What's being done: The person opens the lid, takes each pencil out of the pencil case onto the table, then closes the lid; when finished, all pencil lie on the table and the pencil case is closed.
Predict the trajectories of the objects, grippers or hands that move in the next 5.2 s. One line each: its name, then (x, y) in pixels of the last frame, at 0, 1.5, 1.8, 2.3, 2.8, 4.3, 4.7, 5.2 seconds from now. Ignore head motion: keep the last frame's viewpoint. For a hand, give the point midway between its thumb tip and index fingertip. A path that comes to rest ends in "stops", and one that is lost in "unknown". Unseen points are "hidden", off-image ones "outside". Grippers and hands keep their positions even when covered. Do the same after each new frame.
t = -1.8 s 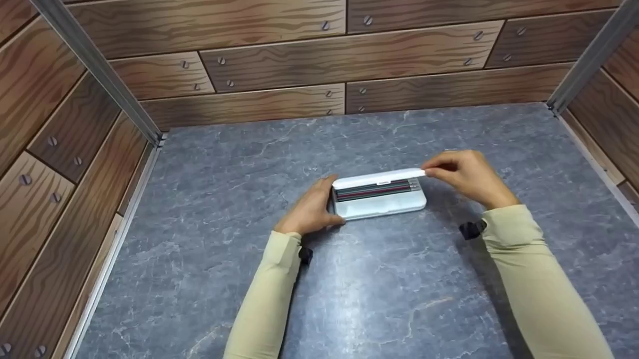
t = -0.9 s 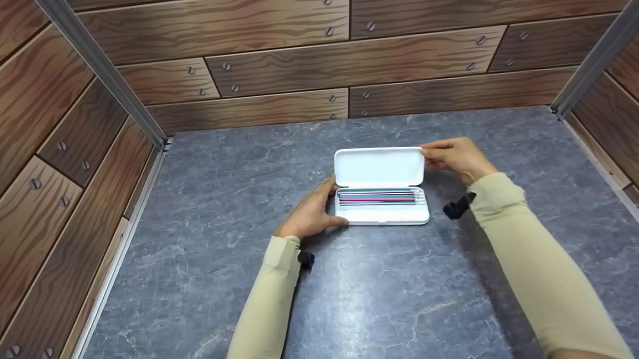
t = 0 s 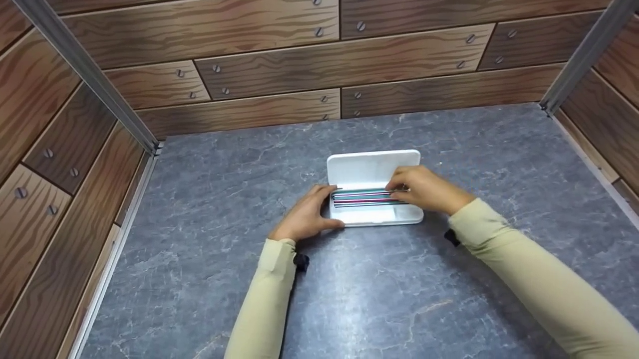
teal pencil: hidden (399, 170) (423, 162) (428, 191) (426, 193) hidden hidden hidden
right hand: (396, 198) (414, 185) (433, 178) (436, 200) (433, 203) (395, 199) stops

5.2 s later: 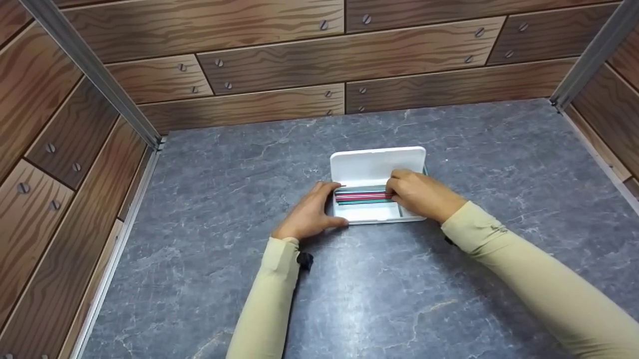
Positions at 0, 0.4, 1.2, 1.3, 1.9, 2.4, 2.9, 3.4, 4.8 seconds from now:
red pencil: hidden hidden (381, 177) (395, 169) (439, 165) (440, 188) (438, 189) (437, 191) hidden
right hand: (398, 200) (397, 201) (403, 192) (409, 183) (445, 178) (445, 198) (444, 201) (441, 200) (399, 203)

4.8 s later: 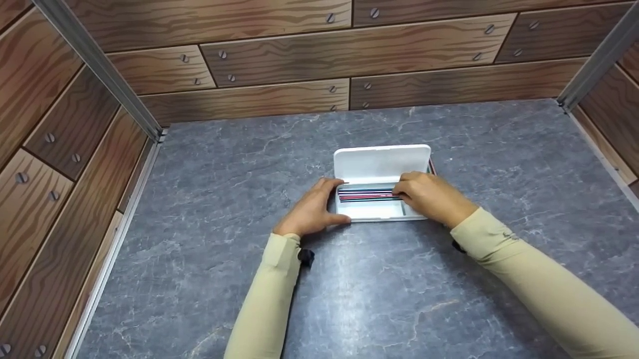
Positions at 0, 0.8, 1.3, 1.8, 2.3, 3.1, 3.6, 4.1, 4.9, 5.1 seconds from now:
red pencil: hidden (384, 184) (442, 154) (450, 186) (448, 189) (429, 166) stops
right hand: (402, 201) (408, 194) (448, 173) (451, 197) (451, 201) (422, 189) (404, 199) (404, 200) (409, 195) (413, 190)

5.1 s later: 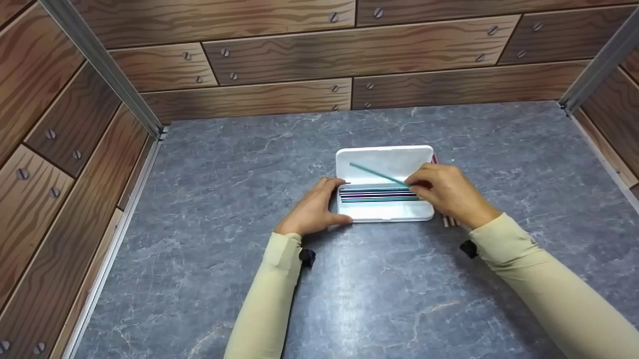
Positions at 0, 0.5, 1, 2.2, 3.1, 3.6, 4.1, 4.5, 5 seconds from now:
teal pencil: (389, 178) (438, 151) (451, 179) (450, 188) (445, 173) stops
right hand: (415, 190) (452, 173) (458, 193) (457, 199) (405, 199) stops

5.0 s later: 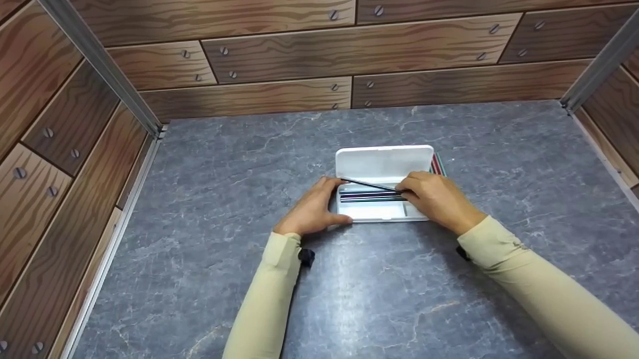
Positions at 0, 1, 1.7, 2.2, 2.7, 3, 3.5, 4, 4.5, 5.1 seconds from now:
black pencil: (380, 186) (453, 157) (458, 186) (456, 188) (455, 187) (450, 183) stops
black pencil: hidden hidden hidden hidden hidden hidden hidden hidden (377, 196) (391, 184)
right hand: (406, 196) (457, 177) (463, 204) (464, 203) (462, 198) (435, 181) (401, 196) (400, 199) (401, 200) (411, 196)

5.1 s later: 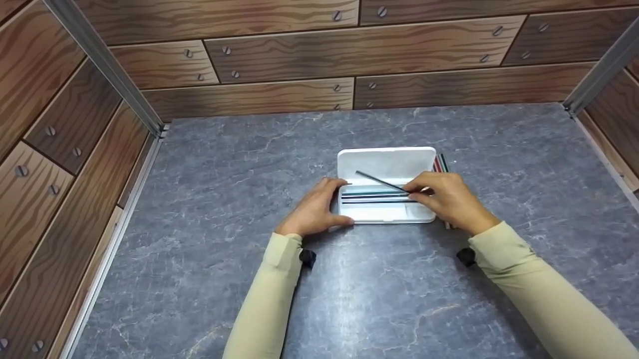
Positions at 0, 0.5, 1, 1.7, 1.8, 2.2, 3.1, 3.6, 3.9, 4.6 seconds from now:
black pencil: (392, 185) (429, 165) (461, 176) (462, 188) (460, 188) (458, 189) (453, 175) stops
right hand: (413, 198) (443, 182) (466, 187) (464, 195) (464, 195) (462, 197) (406, 198) (402, 201) stops

